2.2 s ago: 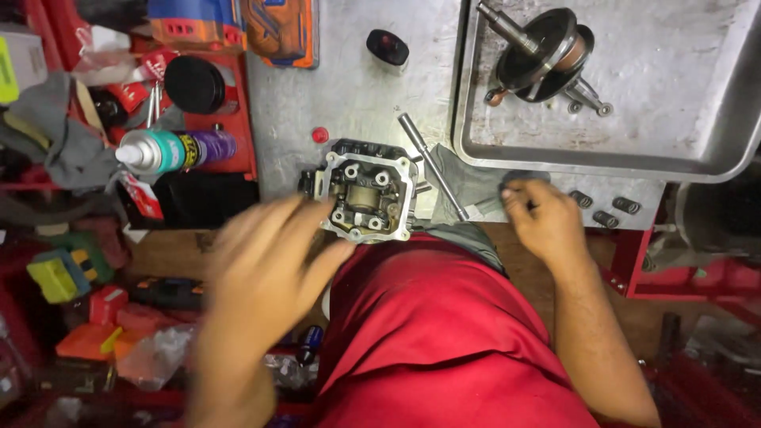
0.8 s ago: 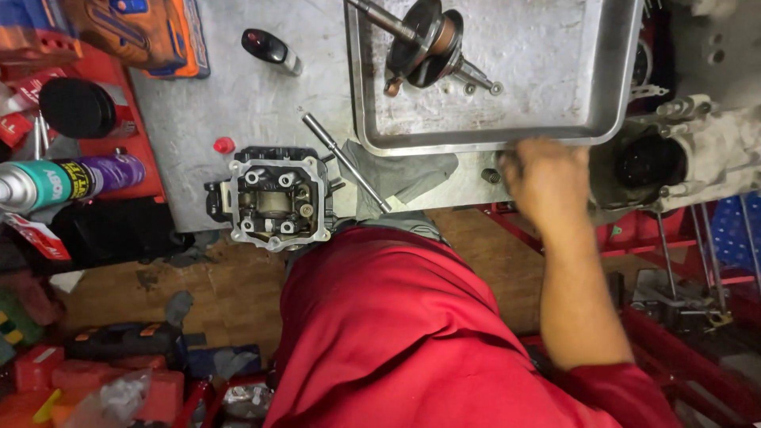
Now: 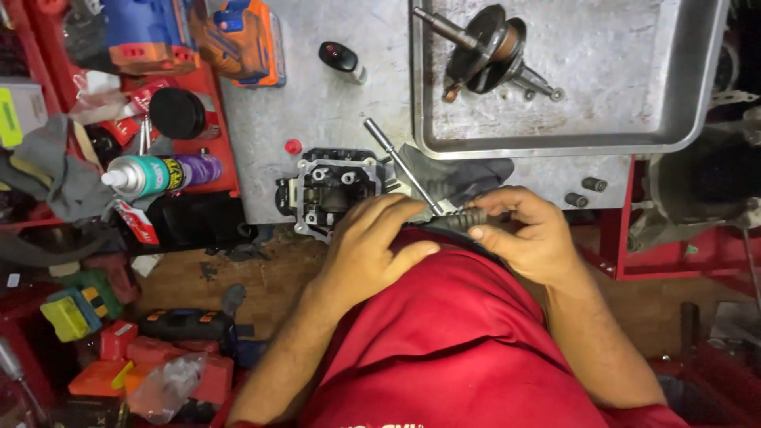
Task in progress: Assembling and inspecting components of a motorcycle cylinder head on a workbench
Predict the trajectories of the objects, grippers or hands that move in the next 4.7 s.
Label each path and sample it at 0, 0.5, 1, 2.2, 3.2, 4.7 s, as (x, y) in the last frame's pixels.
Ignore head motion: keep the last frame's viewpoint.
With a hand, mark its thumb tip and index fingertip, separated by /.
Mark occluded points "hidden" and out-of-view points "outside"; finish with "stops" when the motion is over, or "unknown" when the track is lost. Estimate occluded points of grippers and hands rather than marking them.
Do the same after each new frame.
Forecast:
steel valve spring: (466, 218) (429, 234) (427, 235) (438, 230) stops
left hand: (433, 242)/(424, 204) (419, 241)/(419, 220) (429, 249)/(426, 227) (425, 241)/(420, 221) (433, 245)/(428, 217) (407, 254)/(401, 235)
right hand: (469, 234)/(478, 200) (430, 254)/(441, 220) (434, 245)/(435, 215) (456, 222)/(446, 244) (453, 222)/(427, 228) (446, 241)/(441, 217)

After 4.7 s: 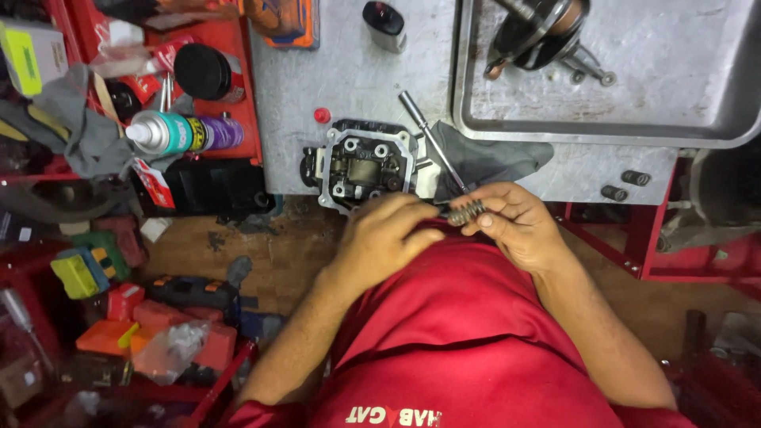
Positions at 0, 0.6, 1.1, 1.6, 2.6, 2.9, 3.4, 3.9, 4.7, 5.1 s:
steel valve spring: (465, 213) (444, 194) (424, 180) (410, 179) (394, 216) (448, 211) (528, 231) (566, 259) (539, 248) (544, 245)
steel valve spring: (614, 193) (614, 193) (614, 193) (614, 193) (614, 193) (614, 193) (603, 211) (566, 261) (545, 256) (547, 254)
left hand: (438, 229)/(434, 209) (352, 205)/(329, 174) (332, 198)/(325, 172) (325, 192)/(321, 171) (382, 214)/(393, 193) (445, 225)/(460, 193) (526, 247)/(543, 213) (562, 281)/(591, 239) (539, 273)/(563, 226) (544, 269)/(567, 222)
right hand: (478, 220)/(474, 194) (453, 208)/(457, 185) (426, 192)/(436, 174) (411, 189)/(420, 173) (402, 224)/(407, 208) (593, 219)/(619, 214) (617, 215)/(615, 197) (585, 270)/(568, 224) (554, 264)/(542, 224) (556, 263)/(550, 223)

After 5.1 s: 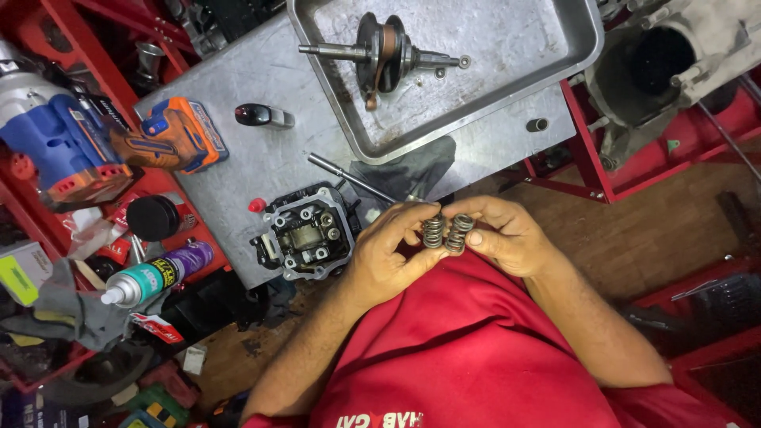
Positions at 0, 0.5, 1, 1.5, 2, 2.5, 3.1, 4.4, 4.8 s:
steel valve spring: (433, 232) (428, 228) (432, 228) (430, 222) (431, 234) (432, 241) (432, 240) (423, 248) (422, 238)
steel valve spring: (458, 233) (456, 210) (460, 206) (459, 209) (463, 218) (465, 226) (454, 228) (451, 230) (443, 229)
left hand: (447, 250)/(437, 205) (442, 250)/(425, 203) (447, 254)/(427, 204) (441, 247)/(426, 193) (438, 246)/(437, 214) (434, 256)/(430, 219) (437, 257)/(430, 221) (426, 257)/(428, 233) (431, 255)/(425, 219)
right hand: (464, 238)/(445, 207) (476, 213)/(457, 196) (482, 212)/(459, 201) (479, 218)/(456, 201) (480, 227)/(464, 204) (482, 224)/(460, 199) (469, 229)/(452, 206) (459, 244)/(447, 216) (452, 240)/(435, 208)

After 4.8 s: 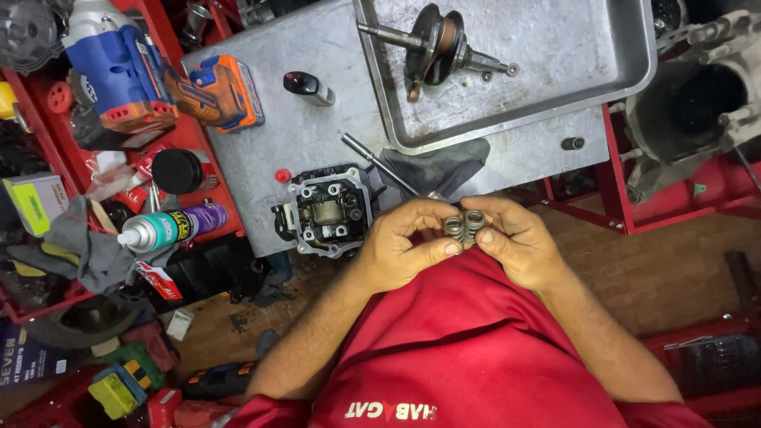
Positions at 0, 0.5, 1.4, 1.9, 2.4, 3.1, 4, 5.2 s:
steel valve spring: (453, 228) (453, 236) (279, 223) (273, 216) (289, 210) hidden hidden (304, 210)
steel valve spring: (472, 225) (478, 228) (393, 214) (357, 199) (352, 201) hidden hidden (358, 201)
steel valve spring: (572, 143) (572, 143) (572, 143) (572, 143) (572, 143) (572, 143) (513, 187) (463, 247)
left hand: (460, 246)/(460, 210) (455, 243)/(462, 212) (281, 231)/(266, 216) (277, 225)/(265, 210) (291, 219)/(284, 202) (298, 220)/(298, 201) (423, 223)/(423, 204) (467, 266)/(457, 239)
right hand: (479, 238)/(467, 203) (488, 238)/(472, 203) (395, 223)/(395, 201) (367, 209)/(361, 190) (357, 208)/(353, 194) (416, 192)/(418, 175) (522, 195)/(529, 174) (476, 267)/(479, 236)

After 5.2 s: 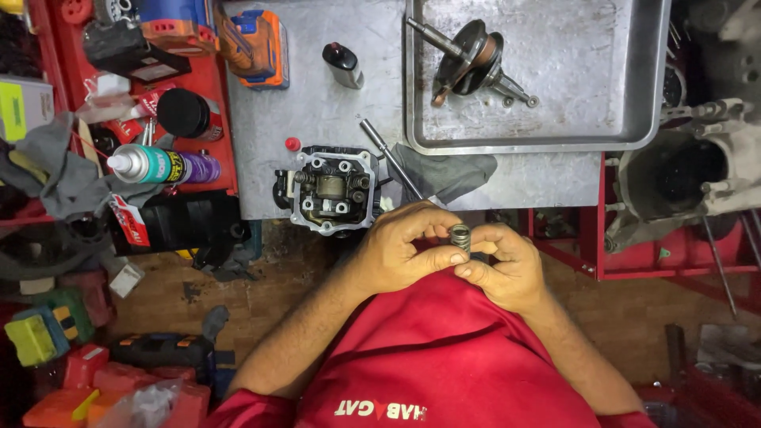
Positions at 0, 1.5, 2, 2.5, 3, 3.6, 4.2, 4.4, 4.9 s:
steel valve spring: (459, 240) (471, 235) (468, 242) (450, 239) (447, 238) (292, 196) (303, 193) (305, 192) (306, 185)
left hand: (462, 255)/(458, 228) (467, 264)/(468, 226) (460, 250)/(465, 219) (449, 250)/(453, 224) (439, 248)/(442, 225) (284, 207)/(278, 189) (288, 199)/(289, 186) (289, 192)/(291, 174) (296, 184)/(299, 168)
right hand: (463, 266)/(471, 238) (487, 243)/(469, 262) (482, 246)/(460, 241) (471, 238)/(451, 221) (470, 240)/(459, 220) (478, 215)/(476, 203) (478, 230)/(477, 218) (475, 233)/(475, 223) (463, 231)/(464, 217)

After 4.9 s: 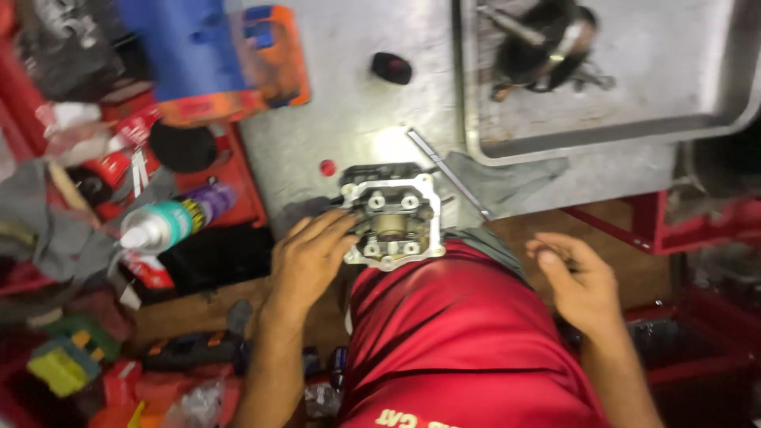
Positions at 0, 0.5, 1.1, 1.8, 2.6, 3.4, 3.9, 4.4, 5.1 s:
small round metal spring retainer: (605, 83) (605, 83) hidden hidden (608, 382) hidden hidden outside outside
left hand: (355, 235)/(355, 217) (382, 252)/(373, 235) (517, 280)/(507, 259) (625, 347)/(631, 338) outside outside outside outside outside
right hand: (544, 254)/(541, 237) (606, 169)/(610, 159) (629, 112)/(632, 106) (661, 379)/(661, 375) outside outside outside outside outside

